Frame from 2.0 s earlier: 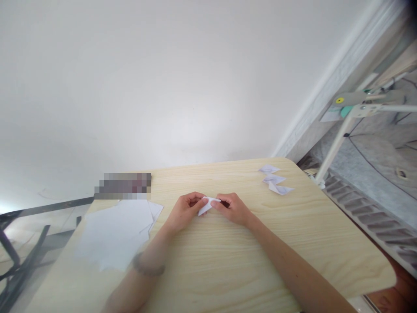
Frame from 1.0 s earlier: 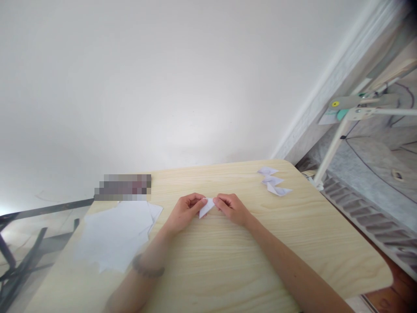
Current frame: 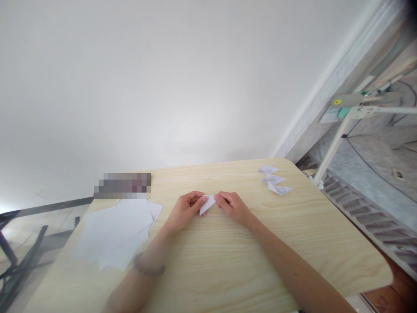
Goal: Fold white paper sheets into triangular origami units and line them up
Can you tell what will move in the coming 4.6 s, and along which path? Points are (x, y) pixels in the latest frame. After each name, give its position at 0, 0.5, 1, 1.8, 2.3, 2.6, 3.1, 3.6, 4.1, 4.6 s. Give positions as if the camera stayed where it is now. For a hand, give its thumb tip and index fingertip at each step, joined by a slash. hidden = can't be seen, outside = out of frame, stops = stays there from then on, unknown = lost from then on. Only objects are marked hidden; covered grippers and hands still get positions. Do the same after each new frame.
left hand: (207, 199)/(209, 200) (210, 204)/(211, 206) (210, 204)/(212, 205) (207, 200)/(208, 194) (207, 201)/(209, 194) (207, 202)/(209, 195) (207, 202)/(210, 194) (207, 204)/(212, 198) (209, 199)/(214, 208) (206, 199)/(207, 196)
right hand: (216, 197)/(221, 209) (216, 197)/(220, 208) (217, 197)/(224, 207) (217, 202)/(218, 205) (215, 202)/(215, 206) (216, 204)/(216, 207) (215, 205)/(215, 207) (215, 205)/(214, 207) (210, 204)/(216, 211) (214, 201)/(209, 197)

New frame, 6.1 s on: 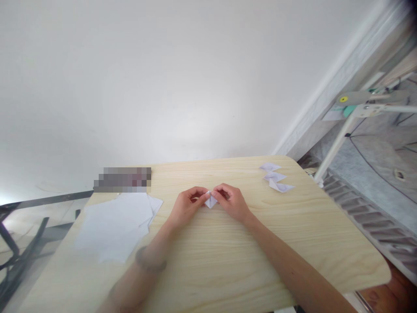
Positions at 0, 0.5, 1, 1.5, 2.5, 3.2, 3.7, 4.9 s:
white origami paper boat: (210, 200) (208, 198) (210, 204) (207, 192) (207, 193) stops
left hand: (210, 196)/(211, 195) (212, 201)/(212, 199) (209, 196)/(211, 198) (197, 185)/(199, 185) (204, 199)/(206, 198) (205, 199)/(205, 199) (206, 201)/(206, 194) (204, 198)/(208, 195)
right hand: (214, 193)/(213, 197) (213, 193)/(212, 196) (213, 197)/(213, 200) (219, 189)/(217, 189) (220, 192)/(215, 190) (214, 200)/(211, 199) (212, 202)/(213, 197) (217, 194)/(213, 194)

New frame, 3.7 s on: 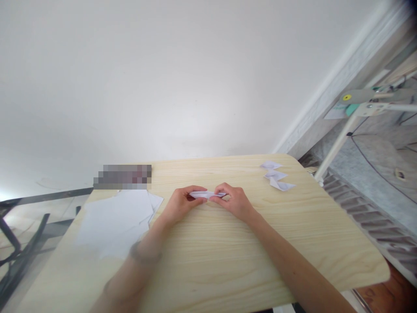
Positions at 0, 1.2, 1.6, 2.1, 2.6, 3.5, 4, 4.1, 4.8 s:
right hand: (212, 200)/(213, 195) (217, 192)/(213, 192) (213, 198)/(208, 197) (216, 193)/(212, 196) (218, 192)/(213, 195) (214, 197)/(214, 188) stops

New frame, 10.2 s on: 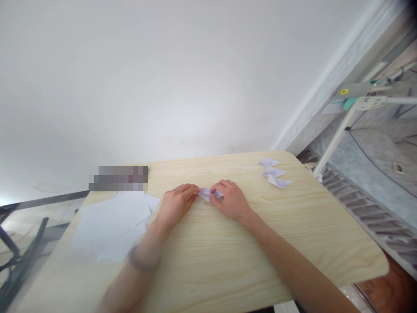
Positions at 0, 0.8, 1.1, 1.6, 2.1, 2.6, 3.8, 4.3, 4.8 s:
white origami paper boat: (207, 194) (205, 191) (207, 194) (209, 195) (209, 198) (206, 190) (212, 187) (235, 181) (279, 190)
left hand: (196, 195)/(200, 192) (193, 196)/(197, 194) (197, 198)/(202, 197) (204, 202)/(207, 198) (207, 202)/(208, 197) (203, 194)/(202, 185) (201, 192)/(203, 192) (202, 192)/(205, 189) (205, 193)/(208, 191)
right hand: (212, 195)/(212, 194) (215, 193)/(213, 193) (213, 198)/(211, 194) (211, 198)/(210, 193) (211, 201)/(209, 197) (215, 193)/(212, 187) (225, 181)/(223, 179) (249, 177)/(246, 179) (296, 189)/(291, 189)

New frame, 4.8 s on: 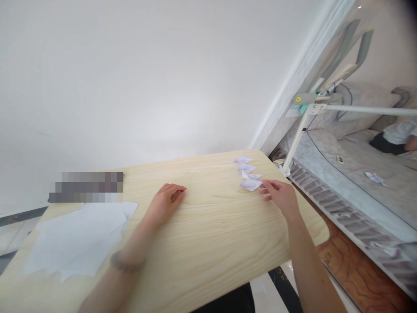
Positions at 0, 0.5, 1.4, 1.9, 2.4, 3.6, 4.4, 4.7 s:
white origami paper boat: (242, 160) (242, 160) (237, 154) stops
left hand: (184, 194)/(187, 192) (185, 196)/(188, 189) (185, 195)/(188, 190) (185, 195)/(188, 190) (185, 195)/(188, 190) (186, 195)/(189, 190) (183, 199)/(188, 192) (157, 202)/(162, 196)
right hand: (264, 182)/(261, 183) (257, 166)/(255, 164) (243, 156)/(239, 154) (244, 166)/(243, 168) (256, 172)/(250, 171) (257, 184)/(251, 185) (213, 195)/(208, 197) (176, 193)/(171, 192)

